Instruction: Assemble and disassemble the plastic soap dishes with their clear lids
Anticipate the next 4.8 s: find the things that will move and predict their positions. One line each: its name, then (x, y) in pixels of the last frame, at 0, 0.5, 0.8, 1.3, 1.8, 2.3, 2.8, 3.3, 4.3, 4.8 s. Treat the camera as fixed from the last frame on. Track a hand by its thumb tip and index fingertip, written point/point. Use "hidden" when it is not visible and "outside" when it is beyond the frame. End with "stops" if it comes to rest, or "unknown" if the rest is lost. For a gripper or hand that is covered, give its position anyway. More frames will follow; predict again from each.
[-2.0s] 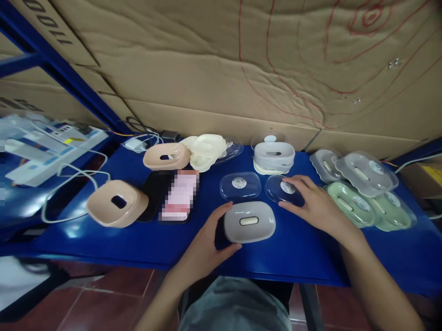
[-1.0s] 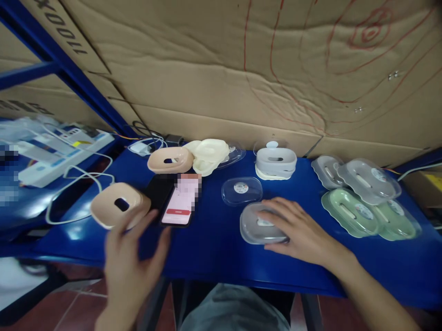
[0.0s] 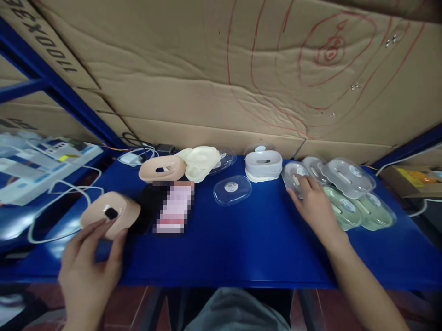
gray soap dish: (296, 177) (290, 169) stops
clear lid with sticker: (296, 174) (292, 166) stops
peach slotted soap dish: (110, 214) (244, 234) (239, 223) (247, 214) (259, 200) (248, 206) (246, 212) (247, 206) (253, 197) (246, 196)
cream soap dish tray: (197, 171) (197, 171) (197, 171) (200, 168) (241, 215) hidden hidden hidden hidden hidden
clear lid with sticker: (232, 190) (232, 190) (232, 190) (232, 190) (232, 190) (232, 190) (230, 182) (244, 192) (253, 189) (247, 190)
left hand: (127, 230)/(115, 214) (226, 260)/(244, 253) (219, 237)/(225, 221) (213, 171)/(214, 168) (256, 245)/(270, 243) (246, 237)/(255, 218) (229, 195)/(228, 180) (238, 203)/(240, 191) (237, 206)/(248, 193) (234, 204)/(245, 191)
right hand: (290, 188)/(294, 174) (272, 195)/(268, 173) (267, 200)/(260, 183) (256, 229)/(252, 217) (264, 211)/(261, 206) (252, 231)/(241, 224) (253, 232)/(247, 223) (254, 221)/(251, 196) (260, 212)/(261, 182) (261, 210)/(255, 187)

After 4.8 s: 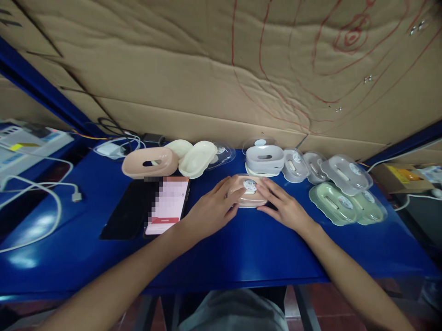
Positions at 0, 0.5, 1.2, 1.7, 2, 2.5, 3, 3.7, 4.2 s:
peach slotted soap dish: (249, 194) (249, 193) (249, 193) (249, 192) (256, 191) (307, 157) (302, 158) stops
clear lid with sticker: (249, 188) (249, 187) (250, 188) (250, 186) (257, 185) (309, 153) (304, 153) stops
gray slotted soap dish: (264, 155) (264, 155) (264, 155) (264, 155) (264, 155) (264, 155) (261, 155) (274, 187) (258, 192)
cream soap dish tray: (262, 175) (262, 175) (262, 175) (262, 175) (262, 175) (262, 175) (262, 175) (246, 178) (255, 208)
left hand: (234, 202)/(246, 189) (238, 206)/(243, 190) (234, 202)/(245, 191) (239, 202)/(245, 186) (239, 203)/(248, 185) (235, 199)/(242, 188) (231, 196)/(235, 189) (251, 202)/(254, 189) (240, 209)/(241, 210)
right hand: (261, 207)/(258, 185) (261, 206)/(257, 184) (261, 206)/(255, 186) (260, 207)/(257, 183) (267, 206)/(266, 184) (303, 165)/(320, 151) (268, 168)/(263, 159) (291, 191)/(286, 187) (269, 198)/(264, 194)

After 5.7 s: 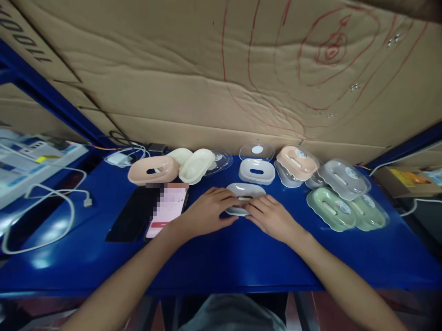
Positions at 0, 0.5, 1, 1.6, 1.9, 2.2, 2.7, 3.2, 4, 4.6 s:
gray slotted soap dish: (245, 196) (245, 199) (248, 200) (240, 195) (238, 193) (237, 193) (235, 193) (234, 195) (233, 199) (223, 178)
clear lid with sticker: (257, 151) (260, 151) (231, 165) (240, 189) (240, 186) (239, 187) (237, 187) (236, 190) (235, 195) (231, 185)
cream soap dish tray: (197, 166) (197, 166) (197, 166) (197, 166) (197, 166) (197, 166) (197, 166) (197, 166) (202, 159) (249, 194)
left hand: (236, 215)/(243, 208) (247, 160)/(252, 146) (235, 170)/(236, 171) (230, 204)/(234, 195) (233, 206)/(237, 189) (229, 203)/(233, 191) (193, 214)/(188, 194) (170, 206)/(166, 197) (199, 169)/(198, 166) (234, 209)/(235, 203)
right hand: (248, 215)/(244, 209) (246, 216)/(242, 208) (252, 215)/(244, 208) (254, 210)/(245, 190) (255, 204)/(248, 186) (253, 205)/(244, 188) (252, 205)/(244, 188) unknown

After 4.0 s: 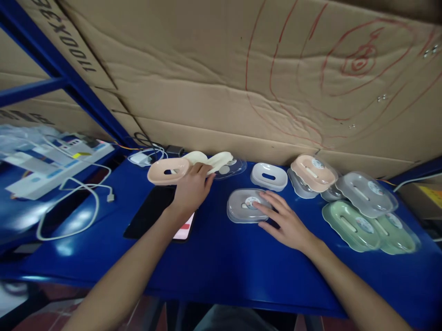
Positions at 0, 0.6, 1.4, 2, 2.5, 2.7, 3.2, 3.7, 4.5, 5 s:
gray slotted soap dish: (247, 207) (238, 184) stops
gray slotted soap dish: (269, 177) (275, 182) (266, 211) (252, 212) (250, 213) (250, 213) (249, 215) (250, 217) (253, 215) (255, 216)
clear lid with sticker: (249, 202) (246, 194) (239, 180) stops
cream soap dish tray: (216, 164) (263, 203) (253, 226) hidden hidden hidden hidden hidden hidden hidden
clear lid with sticker: (231, 165) (231, 165) (231, 165) (231, 165) (222, 162) (222, 162) (220, 163) (238, 173) (254, 208) (256, 209)
left hand: (213, 174)/(212, 170) (248, 217)/(249, 211) (240, 227)/(241, 222) (240, 227)/(243, 209) (220, 174)/(225, 162) (214, 181)/(222, 164) (218, 178)/(218, 163) (226, 183)/(231, 170) (245, 224)/(258, 209) (247, 224)/(259, 205)
right hand: (262, 223)/(253, 204) (278, 198)/(273, 190) (270, 227)/(267, 224) (257, 233)/(246, 225) (253, 234)/(245, 224) (253, 234)/(245, 224) (252, 238)/(244, 228) (260, 232)/(257, 213) (259, 231)/(252, 208) (260, 230)/(255, 201)

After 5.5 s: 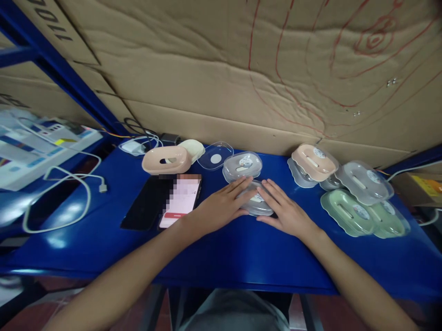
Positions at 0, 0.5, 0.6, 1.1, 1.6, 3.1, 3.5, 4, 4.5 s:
gray slotted soap dish: (256, 202) (257, 199) (261, 196) (275, 185) (276, 180) (277, 168) stops
clear lid with sticker: (257, 196) (259, 195) (263, 191) (277, 181) (278, 176) (280, 165) stops
clear lid with sticker: (216, 157) (216, 157) (216, 157) (216, 159) (229, 155) (264, 194) (269, 189) stops
peach slotted soap dish: (166, 160) (166, 160) (166, 160) (166, 160) (166, 160) (228, 184) (236, 195) (248, 190) (262, 183)
cream soap dish tray: (193, 150) (193, 150) (193, 150) (193, 150) (193, 150) (193, 150) (193, 150) (199, 156) (207, 156)
left hand: (248, 211)/(259, 191) (247, 201)/(251, 192) (238, 186)/(242, 181) (217, 176)/(220, 169) (221, 164)/(221, 162) (238, 191)/(234, 183) (224, 173)/(224, 172) (200, 163)/(192, 161) (206, 168)/(196, 166)
right hand: (258, 219)/(258, 188) (263, 213)/(259, 187) (268, 209)/(264, 184) (271, 199)/(275, 176) (277, 193)/(277, 177) (271, 197)/(268, 186) (254, 223)/(248, 205) (258, 211)/(254, 201) (268, 201)/(266, 191)

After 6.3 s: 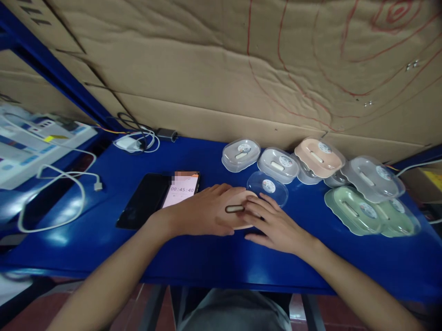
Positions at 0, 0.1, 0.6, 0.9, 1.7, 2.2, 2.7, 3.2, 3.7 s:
clear lid with sticker: (268, 188) (268, 188) (268, 188) (268, 188) (252, 197) (246, 203) stops
right hand: (247, 236)/(240, 217) (248, 230)/(241, 216) (252, 222)/(243, 210) (252, 223)/(242, 209) (265, 216)/(254, 196) (257, 224)/(241, 209) (254, 226)/(238, 212) (251, 227)/(239, 210) (251, 227)/(239, 208)

